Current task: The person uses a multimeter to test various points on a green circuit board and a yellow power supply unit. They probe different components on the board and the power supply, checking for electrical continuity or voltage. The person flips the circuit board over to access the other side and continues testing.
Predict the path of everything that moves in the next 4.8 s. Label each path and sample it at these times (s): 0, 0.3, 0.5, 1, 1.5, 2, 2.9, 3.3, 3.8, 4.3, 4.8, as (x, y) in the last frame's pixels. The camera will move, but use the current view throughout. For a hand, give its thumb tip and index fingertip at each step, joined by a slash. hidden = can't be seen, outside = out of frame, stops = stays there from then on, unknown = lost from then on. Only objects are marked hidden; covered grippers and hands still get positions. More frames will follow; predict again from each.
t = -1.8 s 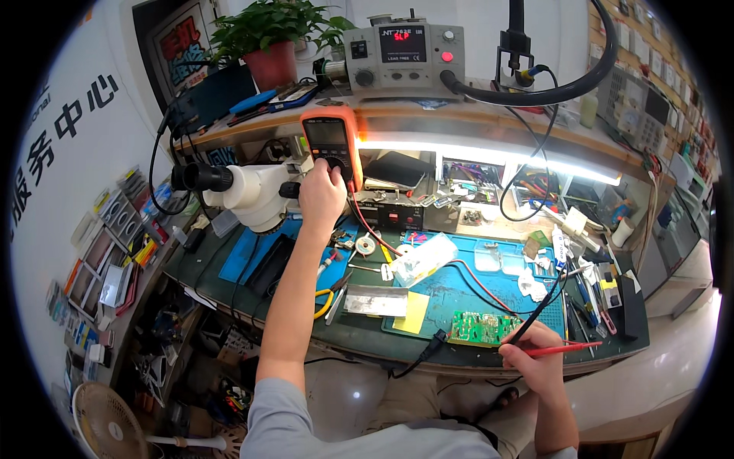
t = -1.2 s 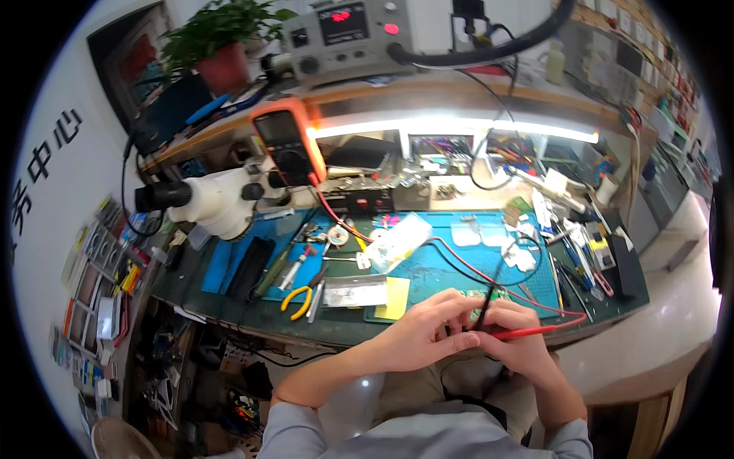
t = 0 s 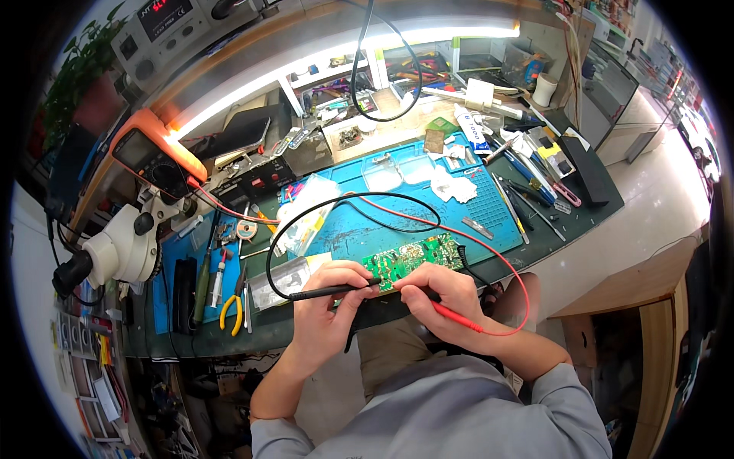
black multimeter probe: (333, 290) (330, 288) (321, 277) (321, 298) (320, 303) (331, 308) (329, 296) (338, 270) (359, 278) (373, 247) (365, 220)
red multimeter probe: (452, 314) (448, 320) (447, 320) (443, 326) (439, 326) (442, 327) (447, 324) (446, 281) (441, 278) (440, 249) (437, 227)
left hand: (363, 289)/(359, 280) (363, 286)/(359, 278) (349, 281)/(346, 273) (355, 296)/(345, 288) (357, 297)/(347, 288) (367, 300)/(362, 293) (355, 296)/(348, 284) (375, 287)/(367, 269) (393, 302)/(391, 284) (396, 284)/(391, 261) (409, 238)/(407, 210)
right hand: (402, 291)/(403, 285) (397, 302)/(397, 296) (402, 295)/(406, 289) (400, 301)/(400, 299) (396, 302)/(398, 297) (402, 303)/(402, 299) (405, 303)/(409, 308) (405, 267)/(406, 286) (405, 261)/(408, 283) (393, 288)/(400, 256) (191, 211)/(212, 198)

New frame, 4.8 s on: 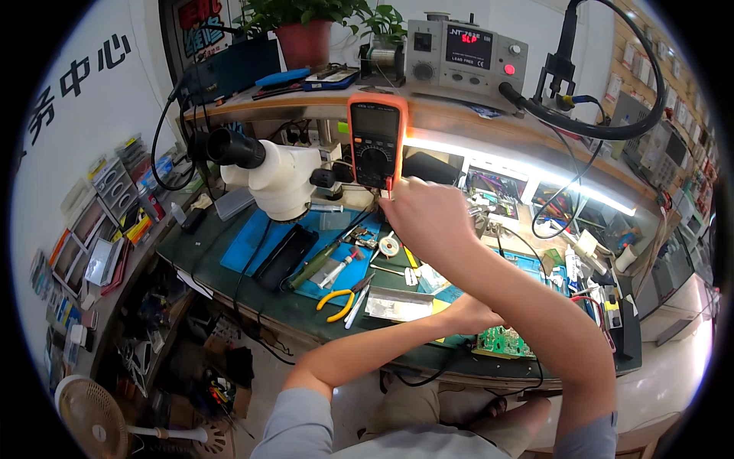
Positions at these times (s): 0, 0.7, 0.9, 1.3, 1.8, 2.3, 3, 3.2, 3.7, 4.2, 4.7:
black multimeter probe: (498, 295) (500, 269) (501, 270) (502, 271) (501, 287) (490, 290) (443, 312) (438, 320) (436, 328) stops
red multimeter probe: (542, 322) (545, 303) (543, 305) (546, 307) (537, 307) (525, 309) (517, 381) (510, 384) (502, 387) stops
left hand: (512, 322)/(516, 303) (506, 315)/(510, 302) (509, 317)/(510, 303) (509, 317)/(510, 303) (508, 317)/(507, 303) (497, 317)/(496, 302) (455, 332)/(461, 322) (455, 342)/(458, 329) (455, 347)/(458, 335) (454, 346)/(458, 336) unknown
right hand: (382, 203)/(405, 207) (379, 169)/(383, 170) (374, 166)/(376, 170) (374, 177)/(375, 182) (356, 286)/(386, 292) (448, 372)/(465, 372) (497, 369)/(501, 365) (491, 369)/(493, 369) (484, 367)/(488, 369) stops

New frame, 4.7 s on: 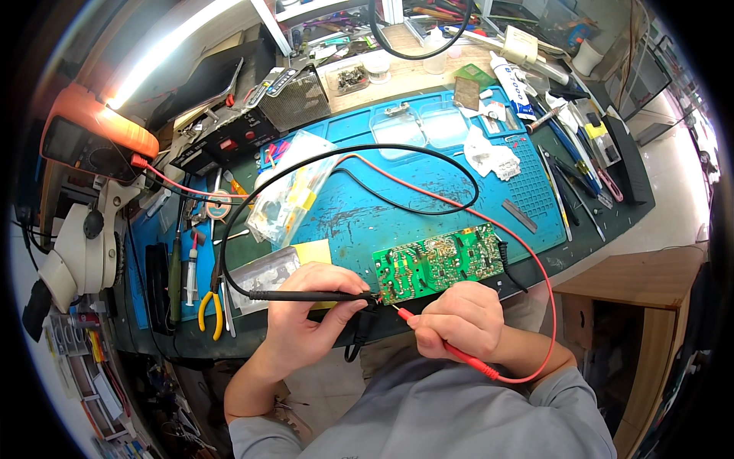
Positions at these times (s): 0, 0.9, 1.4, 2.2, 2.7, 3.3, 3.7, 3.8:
black multimeter probe: (314, 294) (314, 295) (316, 295) (341, 282) (338, 285) (324, 288) stops
red multimeter probe: (452, 349) (459, 348) (458, 348) (463, 334) (460, 336) (457, 341) stops
right hand: (409, 321)/(424, 323) (419, 321)/(433, 325) (417, 319)/(433, 324) (427, 310)/(435, 313) (425, 310)/(433, 316) (418, 310)/(426, 320) stops

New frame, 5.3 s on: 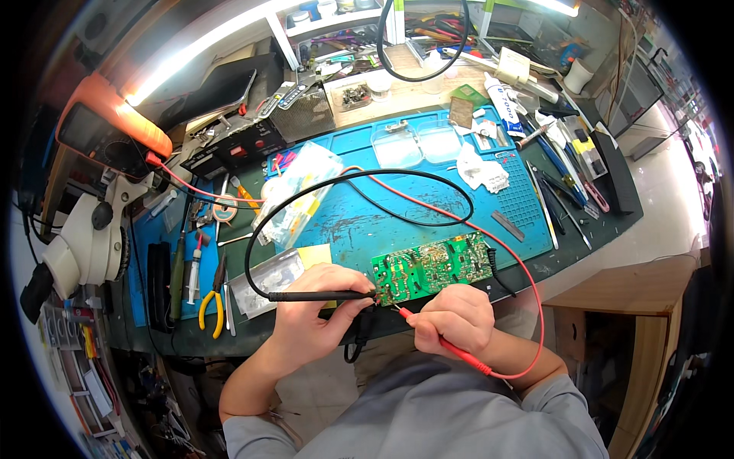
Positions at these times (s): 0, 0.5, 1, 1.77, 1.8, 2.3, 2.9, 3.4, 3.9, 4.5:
black multimeter probe: (323, 296) (321, 298) (320, 303) (436, 348) (448, 346) (567, 269) (565, 269) (585, 259) (585, 216) hidden
red multimeter probe: (447, 344) (446, 347) (447, 349) (502, 364) (506, 362) (593, 261) (590, 255) (601, 230) (597, 201) (565, 197)
clear plastic parts box with yellow label: (298, 194) (298, 194) (298, 194) (298, 194) (298, 194) (298, 194) (333, 202) (297, 177) (329, 148) (330, 156)
left hand: (367, 301)/(364, 289) (367, 301)/(363, 288) (367, 304)/(363, 289) (397, 338)/(402, 301) (416, 345)/(422, 307) (302, 278)/(308, 262) (318, 263)/(315, 191) (288, 221)/(261, 158) (316, 171)/(303, 119) (308, 177)/(304, 133)
right hand: (412, 313)/(418, 319) (411, 314)/(420, 323) (411, 322)/(415, 323) (454, 362)/(450, 346) (459, 362)/(456, 346) (594, 234)/(578, 248) (593, 234)/(576, 248) (590, 217)/(572, 225) (577, 197)/(582, 187) (562, 204)/(561, 179)

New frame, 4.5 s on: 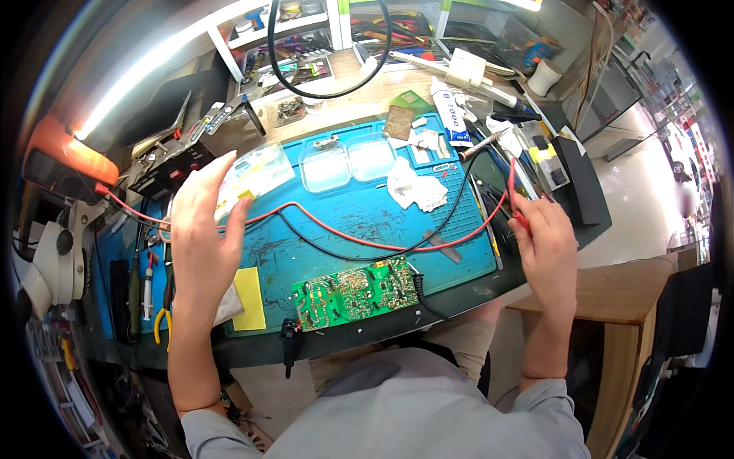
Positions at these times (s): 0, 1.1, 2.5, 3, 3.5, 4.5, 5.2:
red multimeter probe: (516, 212) (549, 206) (550, 206) (550, 206) (548, 205) (546, 204) (545, 219)
left hand: (237, 200)/(229, 157) (180, 250)/(182, 213) (191, 239)/(193, 213) (188, 241)/(189, 216) (192, 239)/(193, 214) (303, 346)/(238, 285) (287, 333)/(253, 299)
right hand: (513, 220)/(512, 193) (539, 230)/(545, 209) (538, 232)/(539, 215) (537, 230)/(538, 216) unknown

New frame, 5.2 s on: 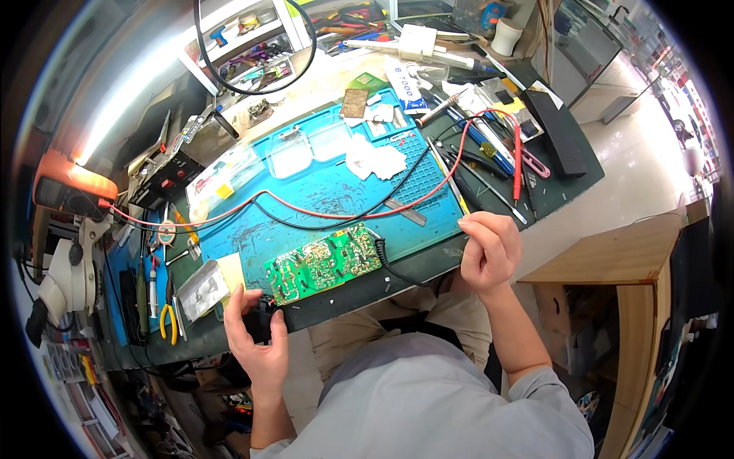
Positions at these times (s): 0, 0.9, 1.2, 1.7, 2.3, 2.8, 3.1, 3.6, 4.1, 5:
left hand: (275, 317)/(238, 285) (283, 307)/(242, 287) (282, 314)/(244, 290) (286, 323)/(248, 297) (288, 326)/(249, 299) (288, 323)/(249, 298) (290, 326)/(251, 299) (287, 321)/(252, 295) (288, 317)/(252, 290) (299, 310)/(255, 260)
right hand: (473, 229)/(465, 222) (474, 239)/(462, 232) (473, 243)/(463, 236) (480, 250)/(469, 242) (482, 252)/(471, 244) (477, 249)/(470, 242) (478, 250)/(470, 242) (481, 249)/(470, 242) (481, 244)/(470, 237) (433, 276)/(437, 264)

